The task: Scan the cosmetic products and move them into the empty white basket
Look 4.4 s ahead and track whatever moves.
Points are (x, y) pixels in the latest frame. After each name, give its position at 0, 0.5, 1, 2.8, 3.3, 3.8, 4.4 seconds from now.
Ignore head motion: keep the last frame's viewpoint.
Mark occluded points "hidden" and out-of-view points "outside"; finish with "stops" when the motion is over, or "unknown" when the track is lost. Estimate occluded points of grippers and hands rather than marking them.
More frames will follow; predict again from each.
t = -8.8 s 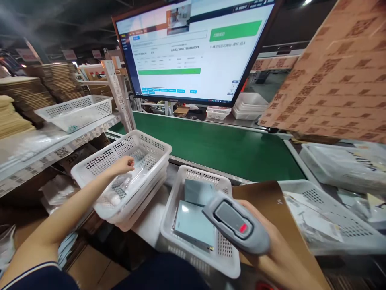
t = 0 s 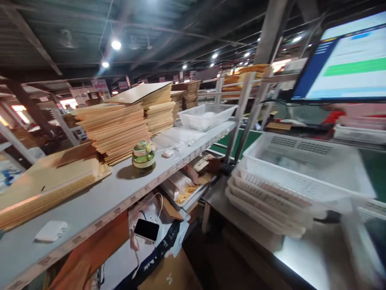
white perforated basket: (308, 167) (308, 167) (281, 161) outside stops

